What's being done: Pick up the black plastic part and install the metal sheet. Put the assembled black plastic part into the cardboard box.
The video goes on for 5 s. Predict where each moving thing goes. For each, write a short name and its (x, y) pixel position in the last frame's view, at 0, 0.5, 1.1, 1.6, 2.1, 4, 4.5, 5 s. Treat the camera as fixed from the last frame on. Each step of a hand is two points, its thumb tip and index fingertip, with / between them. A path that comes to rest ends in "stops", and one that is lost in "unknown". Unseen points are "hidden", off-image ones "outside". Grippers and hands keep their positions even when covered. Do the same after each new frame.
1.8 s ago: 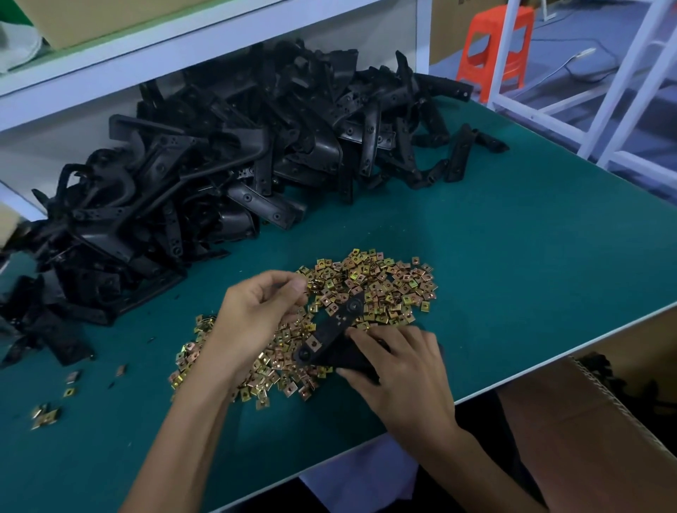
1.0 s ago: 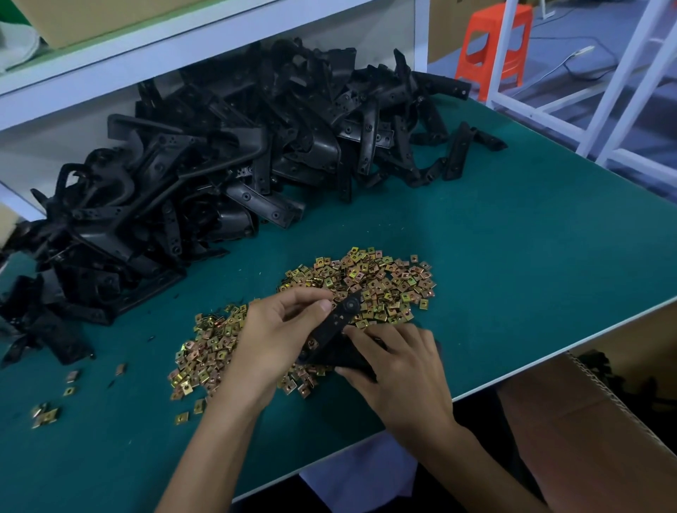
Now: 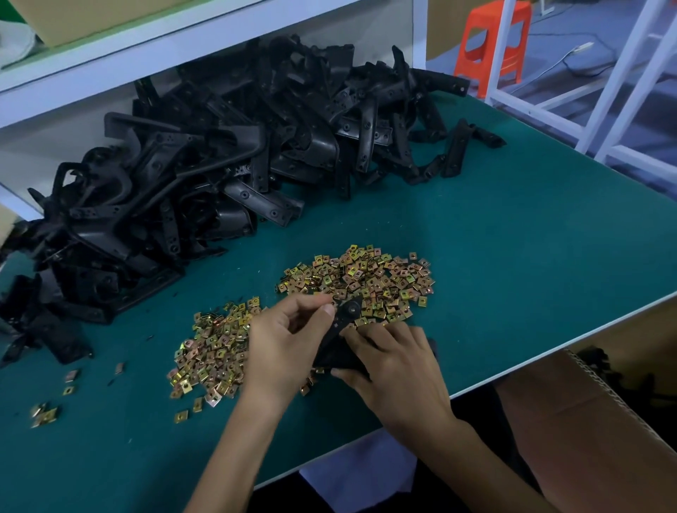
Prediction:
black plastic bracket: (338, 341) (335, 340) (330, 341) (338, 344) (330, 316) hidden hidden hidden
left hand: (326, 306)/(332, 300) (325, 306)/(333, 301) (321, 309)/(325, 307) (340, 321)/(328, 306) (322, 325)/(290, 301) unknown
right hand: (335, 370)/(347, 331) (334, 372)/(346, 332) (333, 374)/(344, 336) (334, 368)/(346, 328) (325, 357)/(342, 312) unknown

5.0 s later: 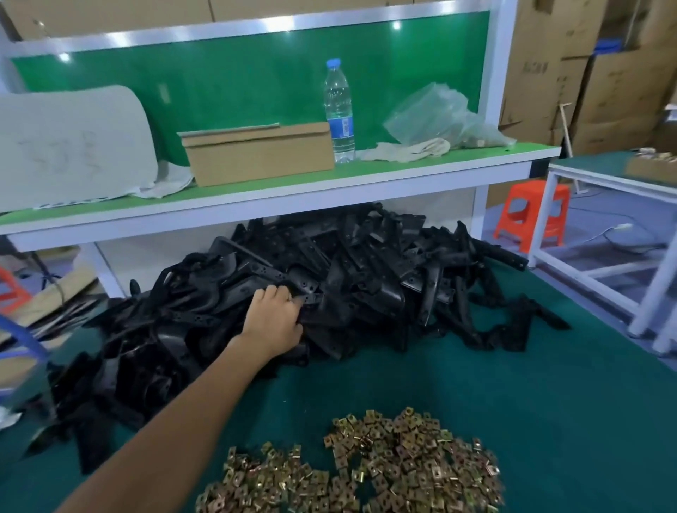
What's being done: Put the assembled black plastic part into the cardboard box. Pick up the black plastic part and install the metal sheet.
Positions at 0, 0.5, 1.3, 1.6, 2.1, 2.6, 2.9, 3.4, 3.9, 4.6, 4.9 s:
black plastic bracket: hidden hidden outside outside (409, 509) (403, 508) (398, 511) (400, 509) stops
small brass metal clip: hidden hidden hidden (329, 455) (353, 510) (358, 508) outside outside (374, 510) stops
small brass metal clip: hidden hidden hidden hidden hidden hidden hidden hidden hidden (343, 453) (369, 464)

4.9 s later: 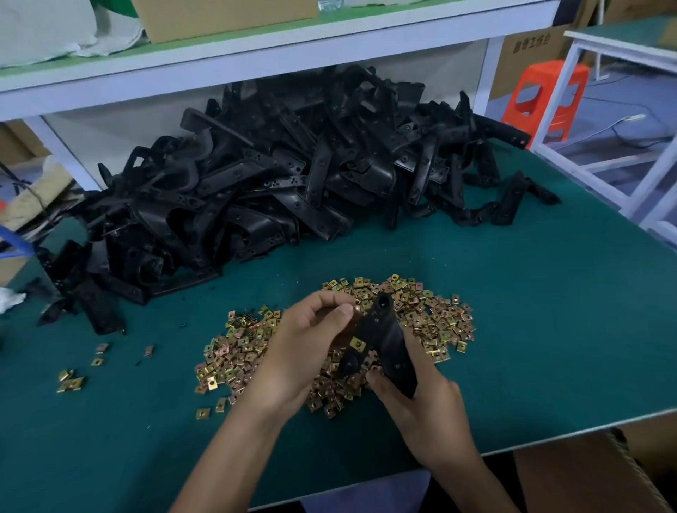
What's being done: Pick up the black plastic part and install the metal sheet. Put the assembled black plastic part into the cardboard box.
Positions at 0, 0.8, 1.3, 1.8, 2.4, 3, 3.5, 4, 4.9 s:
black plastic bracket: (385, 341) (382, 339) (386, 340) (393, 341) (414, 337) outside hidden hidden hidden
small brass metal clip: (358, 345) (353, 347) hidden hidden (381, 334) (670, 456) hidden hidden hidden
small brass metal clip: (357, 308) (362, 306) (367, 312) (374, 315) (410, 312) outside hidden hidden hidden
left hand: (347, 308)/(357, 306) (356, 307)/(362, 303) (375, 319)/(370, 304) (383, 329)/(367, 326) (390, 348)/(373, 331) outside/(670, 437) (579, 475)/(597, 471) unknown
right hand: (368, 375)/(387, 324) (365, 373)/(386, 323) (368, 374)/(385, 324) (373, 378)/(390, 326) (390, 367)/(417, 353) outside outside unknown

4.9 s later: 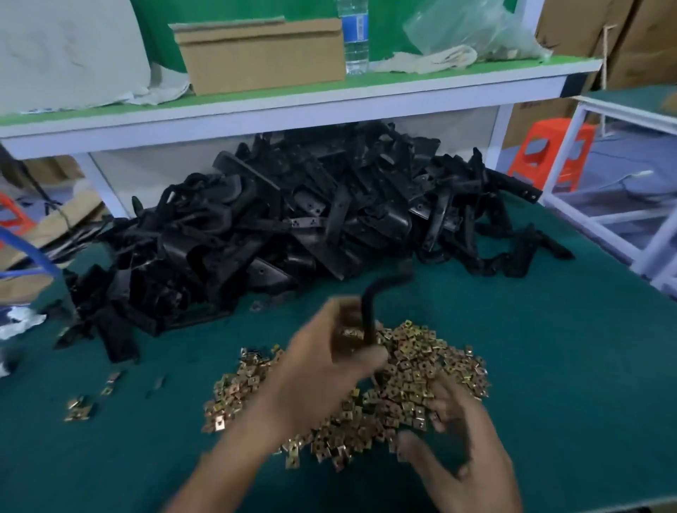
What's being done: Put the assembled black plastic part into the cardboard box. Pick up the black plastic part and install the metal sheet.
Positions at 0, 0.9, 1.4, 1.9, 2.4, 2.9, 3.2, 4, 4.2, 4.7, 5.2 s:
black plastic bracket: (370, 307) (389, 403) (389, 404) (386, 404) (384, 403) (375, 411) (369, 412) (376, 411) stops
small brass metal clip: hidden hidden (333, 323) (328, 346) (328, 349) (361, 375) (354, 381) (349, 388) (349, 387) (351, 400) (354, 391)
left hand: (391, 351)/(379, 314) (334, 335)/(337, 337) (327, 322)/(328, 331) (323, 351)/(335, 337) (324, 347)/(336, 341) (353, 369)/(372, 365) (344, 378)/(362, 376) (361, 412)/(352, 359) (357, 413)/(349, 371) (358, 409)/(358, 383) (349, 319)/(354, 316)
right hand: (393, 439)/(433, 366) (372, 456)/(394, 399) (373, 456)/(394, 399) (379, 449)/(398, 403) (379, 448)/(396, 401) (368, 451)/(386, 405) (363, 455)/(385, 406) (373, 445)/(386, 401) (371, 447)/(386, 404) (367, 447)/(384, 405) (374, 443)/(386, 401)

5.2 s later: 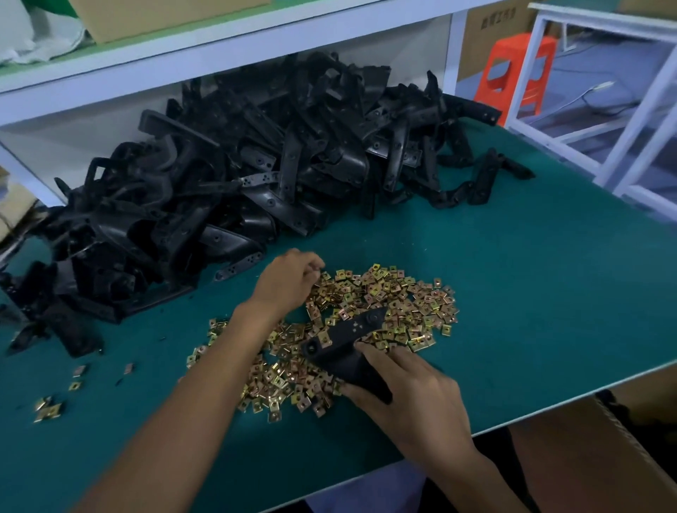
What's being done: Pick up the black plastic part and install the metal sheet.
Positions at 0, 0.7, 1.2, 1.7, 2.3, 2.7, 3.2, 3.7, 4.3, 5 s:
black plastic bracket: (347, 352) (343, 356) (339, 360) (336, 372) (335, 380) (333, 378) (346, 364) (350, 366) (354, 351) outside
small brass metal clip: (325, 340) (319, 345) (313, 358) (307, 370) (303, 378) (305, 373) (311, 357) hidden hidden hidden
small brass metal clip: hidden (322, 304) (344, 318) (335, 332) (330, 343) (332, 345) (335, 331) (340, 341) (362, 323) hidden
left hand: (317, 272)/(322, 269) (314, 303)/(330, 301) (339, 322)/(343, 312) (333, 338)/(343, 310) (329, 344)/(343, 318) (332, 343)/(341, 318) (355, 351)/(334, 322) (352, 346)/(340, 344) (319, 330)/(325, 312) (521, 394)/(540, 397)
right hand: (348, 384)/(359, 343) (344, 389)/(358, 348) (342, 397)/(358, 351) (341, 408)/(354, 360) (339, 416)/(350, 367) (338, 410)/(350, 363) (344, 396)/(354, 356) (340, 397)/(353, 357) (353, 395)/(369, 347) outside

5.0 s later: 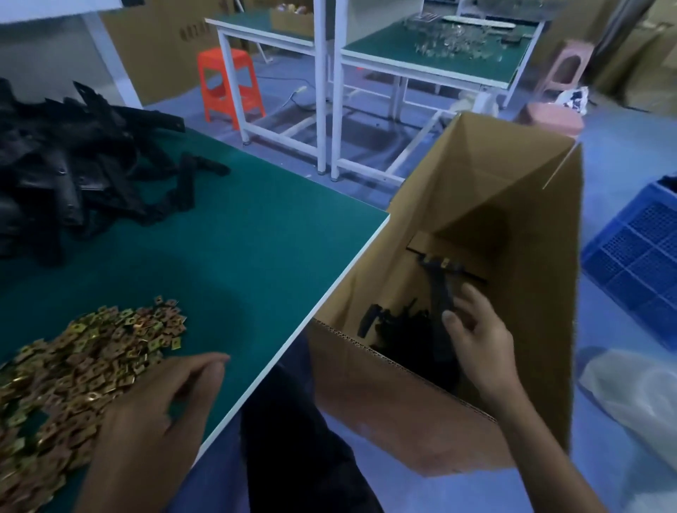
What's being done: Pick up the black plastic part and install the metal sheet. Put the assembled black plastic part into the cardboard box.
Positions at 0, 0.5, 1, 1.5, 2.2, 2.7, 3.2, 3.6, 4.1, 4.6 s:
black plastic bracket: hidden hidden outside outside (147, 336) (103, 412) (68, 401) (70, 384) (76, 383) (38, 368)
left hand: (215, 369)/(228, 362) (42, 401)/(57, 397) outside outside (96, 463)/(123, 435) outside outside outside outside outside
right hand: (444, 314)/(460, 282) (322, 333)/(309, 326) (116, 443)/(65, 447) (120, 425)/(89, 426) (114, 351)/(111, 365) (89, 446)/(89, 386) (92, 420)/(71, 389) (94, 407)/(83, 379) (102, 405)/(87, 382) (28, 412)/(13, 436)

